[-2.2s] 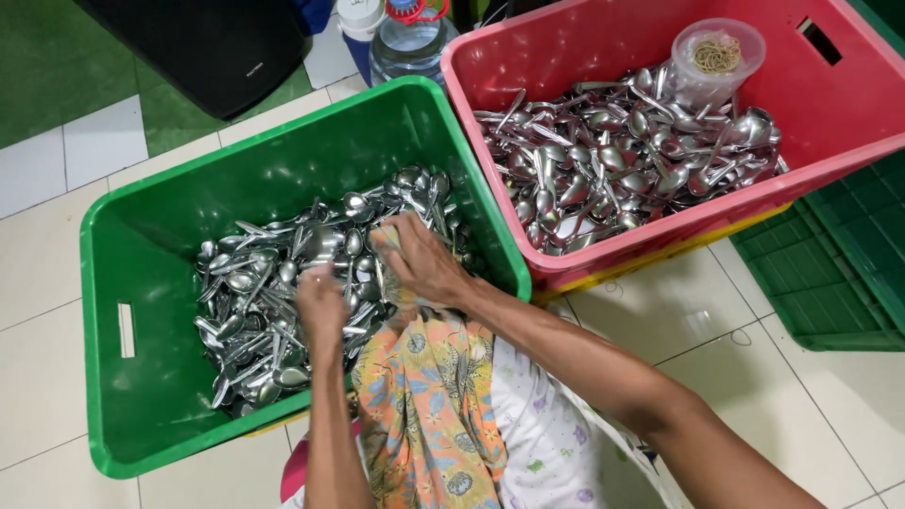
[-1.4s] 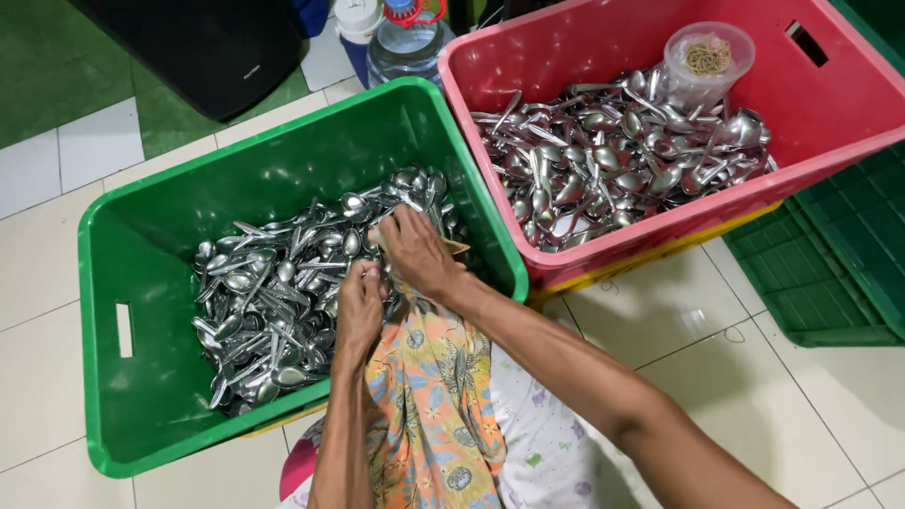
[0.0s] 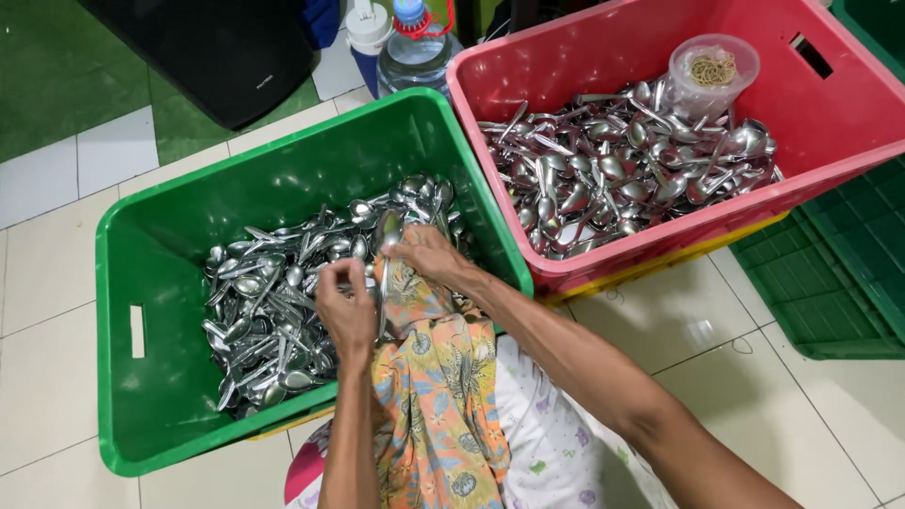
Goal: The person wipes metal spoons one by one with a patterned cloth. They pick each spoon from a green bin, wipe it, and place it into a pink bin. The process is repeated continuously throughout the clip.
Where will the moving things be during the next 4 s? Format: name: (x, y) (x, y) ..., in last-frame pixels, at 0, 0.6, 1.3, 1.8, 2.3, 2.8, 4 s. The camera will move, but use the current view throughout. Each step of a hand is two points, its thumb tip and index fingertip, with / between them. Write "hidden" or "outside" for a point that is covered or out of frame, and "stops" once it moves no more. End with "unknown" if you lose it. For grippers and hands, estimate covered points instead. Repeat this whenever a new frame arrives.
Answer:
orange floral patterned cloth: (438, 385) (436, 382) (419, 410) (423, 390) (436, 356) (439, 345) (447, 376)
metal spoon: (387, 247) (372, 287) (242, 272) hidden hidden hidden hidden
left hand: (353, 266)/(355, 262) (350, 256)/(360, 237) (211, 277)/(211, 274) (330, 243)/(335, 241) (359, 278)/(356, 286) (361, 276)/(358, 284) (389, 254)/(397, 263)
right hand: (389, 247)/(406, 255) (401, 210)/(399, 218) (364, 315)/(363, 311) (410, 234)/(401, 214) (419, 229)/(424, 213) (404, 247)/(419, 198) (400, 233)/(404, 217)

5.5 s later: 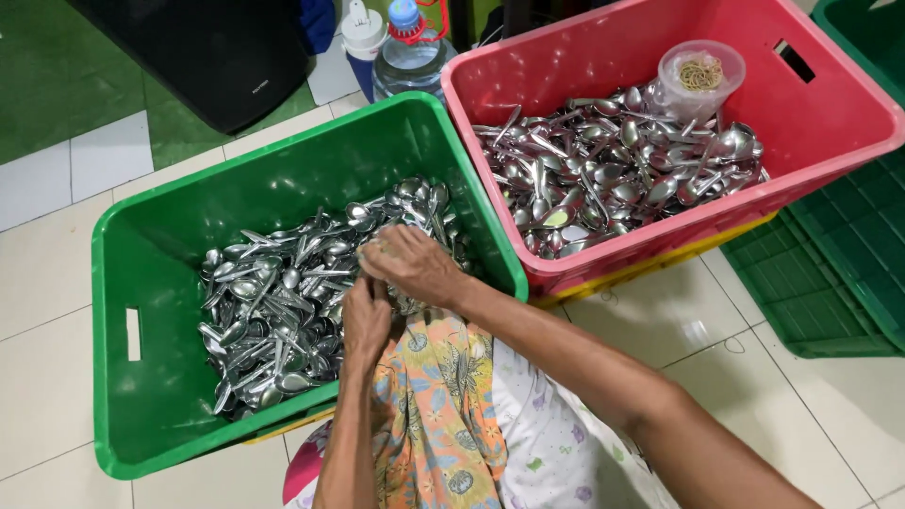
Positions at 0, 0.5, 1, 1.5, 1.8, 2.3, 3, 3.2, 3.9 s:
orange floral patterned cloth: (436, 396) (437, 377) (438, 385) (436, 392) (432, 375) (438, 372) (441, 371) (441, 375) (431, 388)
metal spoon: (376, 279) (395, 265) (391, 266) (376, 277) (393, 257) (398, 272) (405, 252) (412, 241) (371, 251)
left hand: (377, 288)/(389, 284) (390, 282)/(399, 286) (391, 287)/(394, 288) (372, 283)/(386, 290) (379, 289)/(388, 298) (384, 282)/(397, 292) (395, 260)/(401, 253) (420, 290)/(422, 298) (361, 245)/(376, 235)
right hand: (378, 261)/(369, 248) (421, 215)/(417, 197) (400, 227)/(401, 216) (385, 253)/(372, 231) (423, 215)/(421, 194) (429, 218)/(424, 199) (405, 232)/(411, 225) (416, 228)/(422, 223) (377, 258)/(374, 244)

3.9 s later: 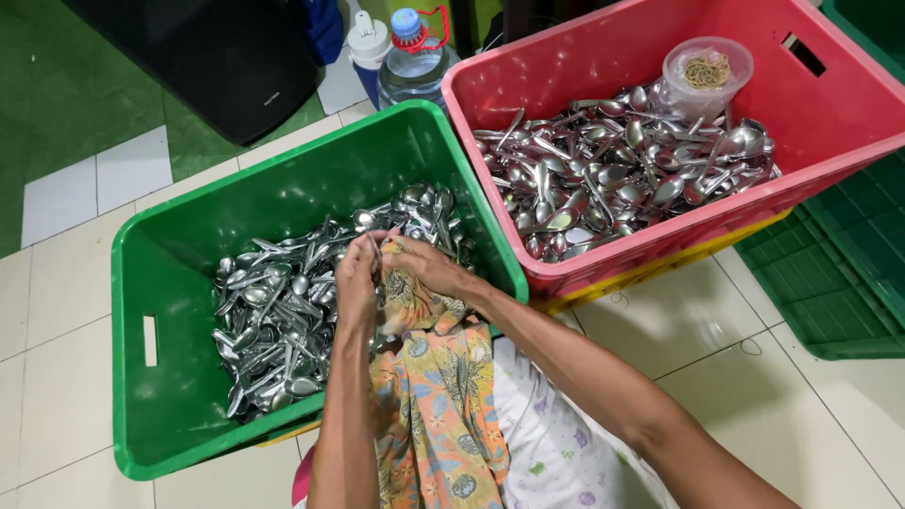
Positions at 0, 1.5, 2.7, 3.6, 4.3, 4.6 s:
orange floral patterned cloth: (436, 389) (409, 315) (402, 274) (428, 369) stops
metal spoon: (376, 254) (281, 244) (137, 228) (306, 233) (328, 240) (350, 192)
left hand: (366, 248)/(381, 238) (299, 220)/(282, 217) (166, 206)/(188, 216) (284, 205)/(295, 209) (294, 200)/(313, 205) (283, 205)/(308, 192)
right hand: (381, 261)/(379, 247) (417, 173)/(411, 182) (493, 147)/(482, 168) (367, 266)/(375, 261) (369, 269)/(378, 284) (387, 251)/(376, 269)

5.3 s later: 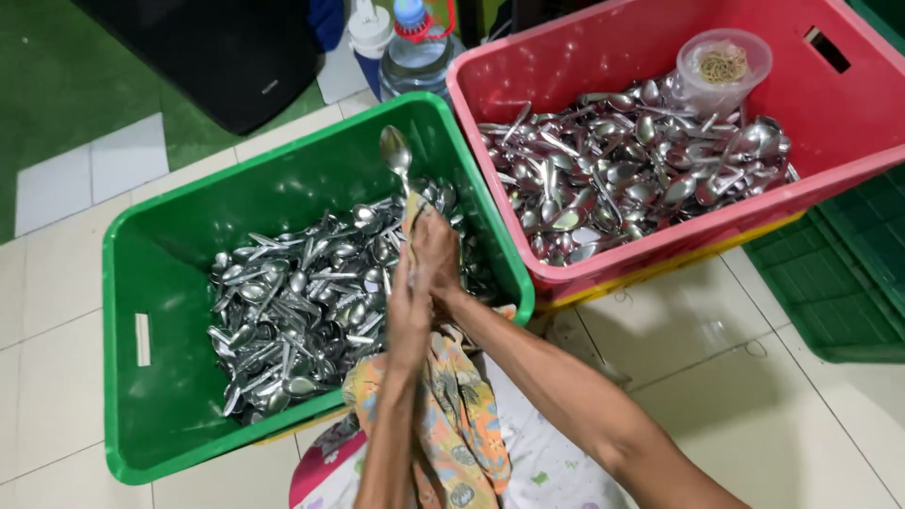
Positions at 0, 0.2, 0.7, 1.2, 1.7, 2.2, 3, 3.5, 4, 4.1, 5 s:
orange floral patterned cloth: (445, 396) (441, 386) (432, 390) (436, 378) (442, 387) (434, 398) (450, 390) (438, 393) (425, 403) (424, 402) (436, 376)
metal spoon: (403, 173) (364, 176) (321, 220) (366, 255) (368, 284) (345, 303) (378, 268) (357, 247) (232, 295) (240, 294) hidden
left hand: (427, 264)/(410, 242) (348, 245)/(354, 235) (337, 224)/(364, 214) (362, 289)/(368, 274) (366, 305)/(373, 301) (347, 319)/(352, 296) (379, 301)/(388, 298) (338, 267)/(317, 262) (179, 291)/(197, 296) (186, 302)/(188, 298) (282, 228)/(287, 227)
right hand: (419, 221)/(414, 229) (394, 220)/(387, 236) (366, 256)/(369, 273) (367, 263)/(364, 258) (366, 244)/(374, 237) (348, 289)/(357, 278) (402, 234)/(391, 242) (359, 264)/(367, 278) (345, 329)/(367, 338) (344, 330)/(371, 336) (387, 263)/(399, 268)

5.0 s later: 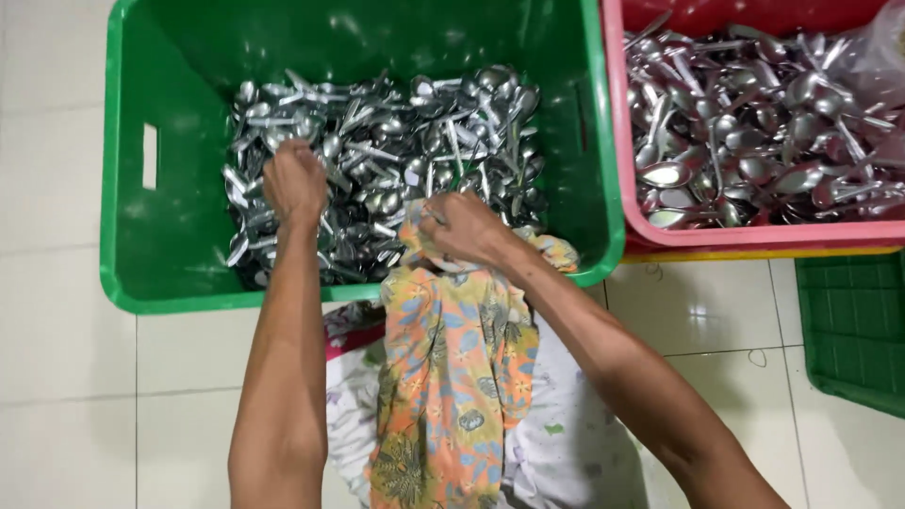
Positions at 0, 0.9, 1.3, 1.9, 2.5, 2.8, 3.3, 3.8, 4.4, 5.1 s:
orange floral patterned cloth: (452, 361) (466, 363) (446, 364) (467, 386) stops
metal spoon: hidden hidden hidden (412, 216) (433, 234) (436, 234) (437, 232) (436, 232) (439, 234) (428, 231)
left hand: (303, 153)/(309, 152) (304, 231)/(280, 230) (302, 239)/(311, 254) (402, 248)/(421, 243) (430, 243)/(444, 261) (437, 246)/(447, 266) (438, 249)/(448, 269) (435, 251)/(446, 271) (437, 255)/(449, 257) (424, 248)/(437, 252)
right hand: (426, 228)/(435, 235) (415, 300)/(425, 305) (399, 294)/(412, 300) (477, 202)/(484, 190) (448, 211)/(447, 202) (452, 197)/(452, 193) (450, 201)/(450, 197) (441, 206)/(443, 199) (451, 202)/(448, 202) (436, 209)/(426, 200)

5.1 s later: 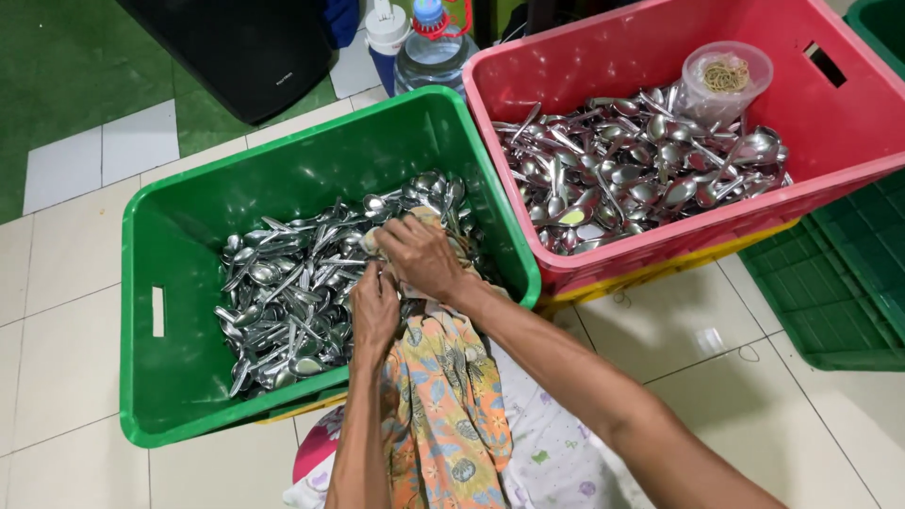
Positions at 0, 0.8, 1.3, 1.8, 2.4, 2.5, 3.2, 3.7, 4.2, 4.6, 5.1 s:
metal spoon: (385, 260) (393, 260) (405, 250) (395, 243) (422, 223) (417, 223) (410, 209) (372, 259) (253, 238) (385, 239) (389, 247)
left hand: (383, 275)/(396, 278) (393, 275)/(399, 279) (395, 266)/(402, 258) (390, 274)/(385, 247) (418, 269)/(425, 289) (416, 271)/(424, 286) (428, 279)/(427, 297) (349, 274)/(368, 222) (221, 286)/(223, 278) (366, 286)/(378, 284) (376, 275)/(397, 277)
right hand: (388, 241)/(379, 236) (408, 225)/(394, 219) (407, 210)/(406, 204) (389, 241)/(400, 234) (422, 215)/(424, 234) (416, 216)/(418, 233) (406, 211)/(411, 224) (385, 268)/(391, 273) (384, 253)/(395, 262) (375, 269)/(359, 251) (427, 211)/(433, 201)

